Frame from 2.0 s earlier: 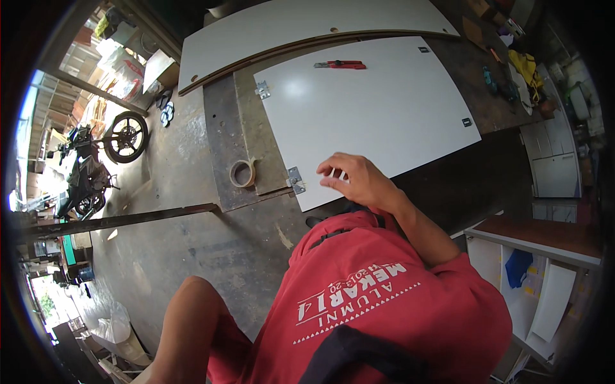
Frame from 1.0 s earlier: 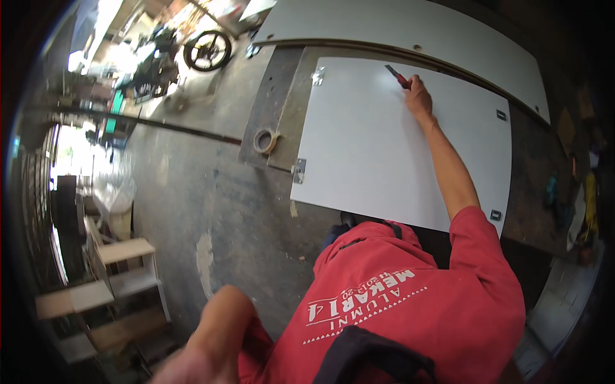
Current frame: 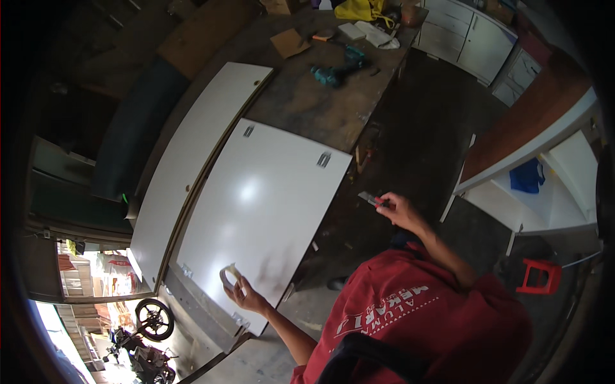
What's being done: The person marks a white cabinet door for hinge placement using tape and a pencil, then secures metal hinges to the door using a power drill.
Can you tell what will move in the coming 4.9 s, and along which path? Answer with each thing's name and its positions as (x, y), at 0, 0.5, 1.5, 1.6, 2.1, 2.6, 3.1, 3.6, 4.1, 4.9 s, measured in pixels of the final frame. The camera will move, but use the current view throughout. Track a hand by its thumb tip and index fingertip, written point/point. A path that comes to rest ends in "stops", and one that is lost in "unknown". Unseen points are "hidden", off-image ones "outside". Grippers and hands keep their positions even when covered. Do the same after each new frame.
red utility knife: (376, 201) (419, 114) (374, 24) (372, 22) (372, 22) hidden hidden hidden hidden hidden
roll of masking tape: (231, 276) (310, 132) (325, 58) stops
teal cordless drill: (337, 69) (337, 69) (337, 69) (337, 69) (337, 69) (328, 81) (325, 67) (287, 142) (252, 279) (237, 296)
left hand: (242, 278)/(241, 280) (324, 141)/(318, 140) (323, 74)/(314, 70) (325, 90)/(318, 86) (427, 196)/(423, 199) (432, 176)/(428, 183) (447, 211)/(447, 209) (370, 290)/(366, 293) (289, 330)/(286, 331) (238, 316)/(235, 314)
right hand: (379, 209)/(380, 202) (414, 142)/(415, 138) (376, 63)/(374, 58) (369, 59)/(367, 54) (352, 52)/(349, 48) (335, 84)/(323, 77) (330, 80)/(322, 73) (294, 152)/(296, 147) (259, 287)/(259, 278) (240, 306)/(242, 301)

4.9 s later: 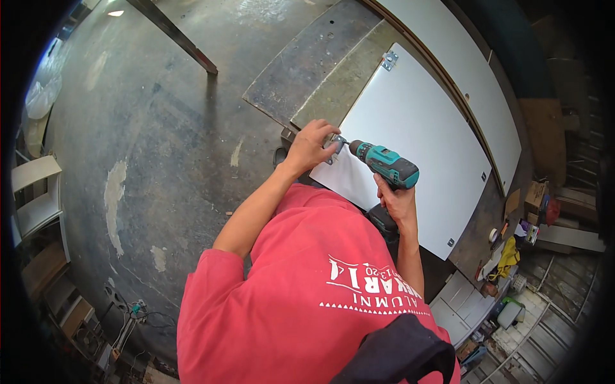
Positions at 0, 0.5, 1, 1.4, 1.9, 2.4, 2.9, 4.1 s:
teal cordless drill: (387, 171) (385, 163) (387, 158) (385, 159) (387, 162) (376, 186) (371, 184) (396, 168)
left hand: (335, 142)/(334, 134) (342, 147)/(344, 139) (344, 147)/(346, 141) (343, 147)/(346, 142) (344, 147)/(346, 142) (319, 134)/(320, 136) (325, 165)/(329, 157) (331, 168)/(327, 164)
right hand: (376, 176)/(379, 175) (374, 171)/(379, 167) (376, 168)/(381, 165) (375, 169)/(382, 167) (376, 171)/(383, 170) (366, 196)/(371, 188) (363, 196)/(366, 187) (384, 176)/(389, 172)

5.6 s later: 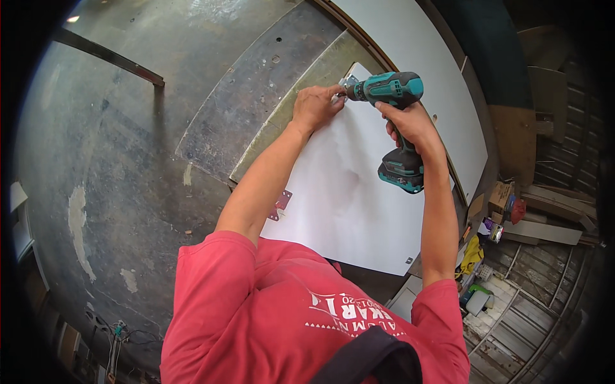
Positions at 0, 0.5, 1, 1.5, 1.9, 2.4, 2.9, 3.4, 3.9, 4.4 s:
teal cordless drill: (394, 101) (394, 99) (409, 97) (403, 93) (397, 79) (403, 79) (415, 143) (388, 260) (371, 304) (381, 319)
left hand: (343, 99)/(344, 93) (343, 99)/(343, 92) (335, 87)/(332, 87) (333, 84)/(331, 86) (324, 69)/(331, 64) (355, 83)/(357, 77) (359, 98)/(358, 95) (326, 125)/(321, 117) (309, 106)/(305, 96) (308, 112)/(301, 92)
right hand: (377, 105)/(385, 117) (379, 108)/(386, 118) (396, 100)/(400, 112) (389, 95)/(394, 107) (387, 87)/(396, 100) (388, 85)/(397, 97) (398, 145)/(398, 159) (376, 260)/(371, 263) (366, 309)/(369, 303) (377, 318)/(373, 318)

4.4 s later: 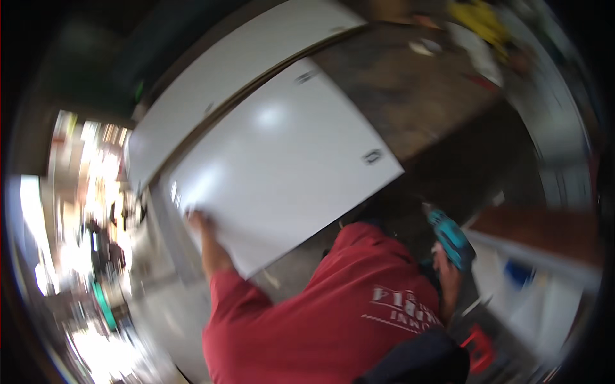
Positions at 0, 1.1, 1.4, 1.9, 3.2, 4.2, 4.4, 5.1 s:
teal cordless drill: (450, 240) (491, 148) (497, 146) (479, 137) (520, 72) (479, 79) (447, 73) (468, 60)
left hand: (199, 210)/(191, 208) (193, 217)/(189, 223) (193, 212)/(188, 218) (189, 213)/(191, 212) (477, 42)/(473, 48) (458, 46)/(445, 43) (454, 74)/(427, 76) (433, 275)/(433, 275)
right hand: (438, 246)/(436, 250) (487, 162)/(482, 162) (495, 163)/(491, 163) (472, 160)/(473, 156) (512, 90)/(510, 78) (460, 104)/(457, 98) (446, 82)/(440, 78) (458, 91)/(466, 77)

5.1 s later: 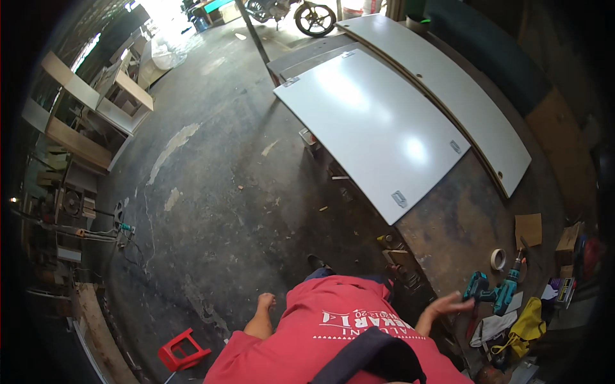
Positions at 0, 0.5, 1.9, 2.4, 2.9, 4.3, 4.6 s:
metal cabinet hinge: (290, 82) (290, 82) (285, 82) (277, 68) (283, 67) (346, 92) (347, 92)
left hand: (274, 296)/(274, 296) (265, 244)/(264, 240) (287, 91)/(288, 93) (279, 77)/(280, 79) (286, 77)/(287, 80) (342, 69)/(349, 63) (346, 63)/(347, 62)
right hand: (463, 286)/(477, 295) (343, 149)/(348, 137) (317, 91)/(320, 86) (290, 99)/(312, 88) (288, 80)/(298, 83) (347, 103)/(349, 108) (347, 104)/(349, 108)

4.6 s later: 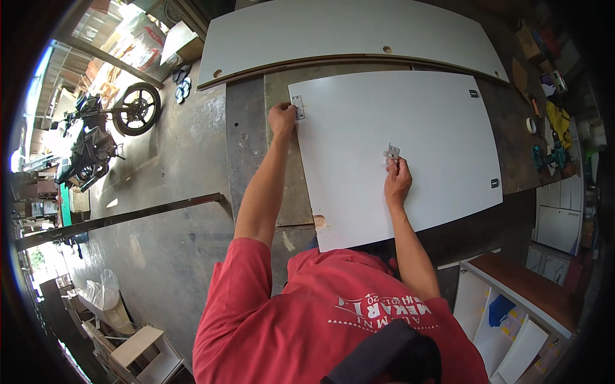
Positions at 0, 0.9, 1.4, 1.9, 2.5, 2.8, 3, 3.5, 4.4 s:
metal cabinet hinge: (392, 154) (395, 154) (389, 152) (457, 241) (519, 239) (528, 235) (533, 216) (544, 153) hidden
metal cabinet hinge: (298, 108) (289, 104) (299, 127) (429, 210) (520, 226) (527, 231) (532, 212) (543, 155) hidden
left hand: (296, 107)/(287, 102) (305, 109)/(280, 101) (299, 129)/(296, 123) (427, 213)/(429, 205) (516, 236)/(518, 222) (522, 236)/(528, 221) (533, 219)/(540, 199) (510, 203)/(506, 194) (483, 233)/(477, 223)
right hand: (392, 159)/(393, 158) (394, 159)/(395, 159) (389, 159)/(389, 160) (454, 250)/(450, 239) (516, 241)/(516, 236) (525, 234)/(527, 232) (531, 216)/(531, 213) (541, 156)/(543, 151) (547, 163)/(547, 160)

